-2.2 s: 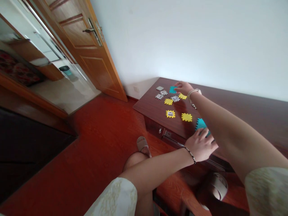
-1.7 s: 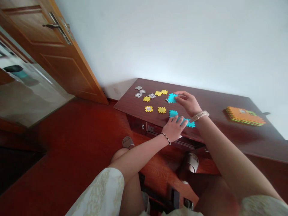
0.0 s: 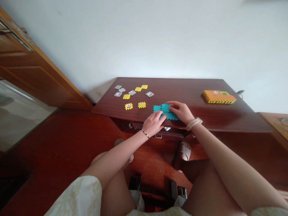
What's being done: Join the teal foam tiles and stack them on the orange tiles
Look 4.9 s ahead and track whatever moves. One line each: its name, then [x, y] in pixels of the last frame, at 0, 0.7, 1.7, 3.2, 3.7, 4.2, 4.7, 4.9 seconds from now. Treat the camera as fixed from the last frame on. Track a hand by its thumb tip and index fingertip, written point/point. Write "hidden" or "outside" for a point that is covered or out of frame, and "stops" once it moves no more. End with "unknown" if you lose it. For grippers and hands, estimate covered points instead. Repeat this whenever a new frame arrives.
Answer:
right hand: [169, 108]/[166, 104] [168, 108]/[166, 104] [167, 109]/[164, 104] [166, 109]/[163, 105] [167, 109]/[164, 104] [169, 114]/[166, 108] [171, 119]/[167, 111] [171, 118]/[168, 111]

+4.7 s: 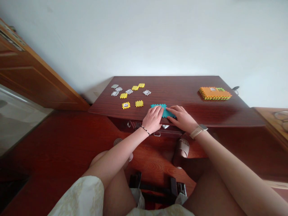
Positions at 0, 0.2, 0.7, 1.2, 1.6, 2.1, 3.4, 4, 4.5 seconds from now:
left hand: [160, 121]/[164, 109] [161, 121]/[165, 110] [160, 120]/[166, 111] [162, 122]/[165, 110] [163, 125]/[163, 108] [163, 125]/[163, 110] [158, 114]/[157, 102] [155, 108]/[155, 98] [160, 108]/[159, 99]
right hand: [168, 117]/[165, 109] [168, 116]/[165, 109] [168, 116]/[165, 110] [168, 115]/[165, 109] [167, 116]/[164, 110] [167, 115]/[164, 110] [171, 116]/[169, 105] [171, 116]/[167, 104] [173, 115]/[170, 101]

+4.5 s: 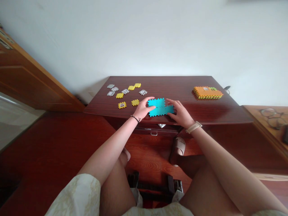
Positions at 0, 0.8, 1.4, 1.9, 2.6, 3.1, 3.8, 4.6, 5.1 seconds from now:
single teal foam tile: [161, 102] [164, 103] [161, 97] [162, 96] [161, 93] [176, 87] [208, 88] [209, 91] [208, 91]
teal mat of joined foam tiles: [161, 110] [164, 110] [162, 105] [163, 104] [164, 101] [179, 95] [211, 93] stops
left hand: [156, 107]/[155, 99] [161, 107]/[157, 98] [159, 102]/[154, 97] [160, 100]/[155, 97] [160, 97]/[157, 96] [163, 105]/[161, 103] [163, 109]/[164, 109] stops
right hand: [169, 113]/[166, 100] [167, 108]/[168, 100] [167, 108]/[169, 99] [167, 106]/[170, 101] [165, 105]/[167, 106] [178, 98]/[183, 101] [211, 95]/[214, 96] [213, 98]/[215, 96] [214, 98]/[215, 97]

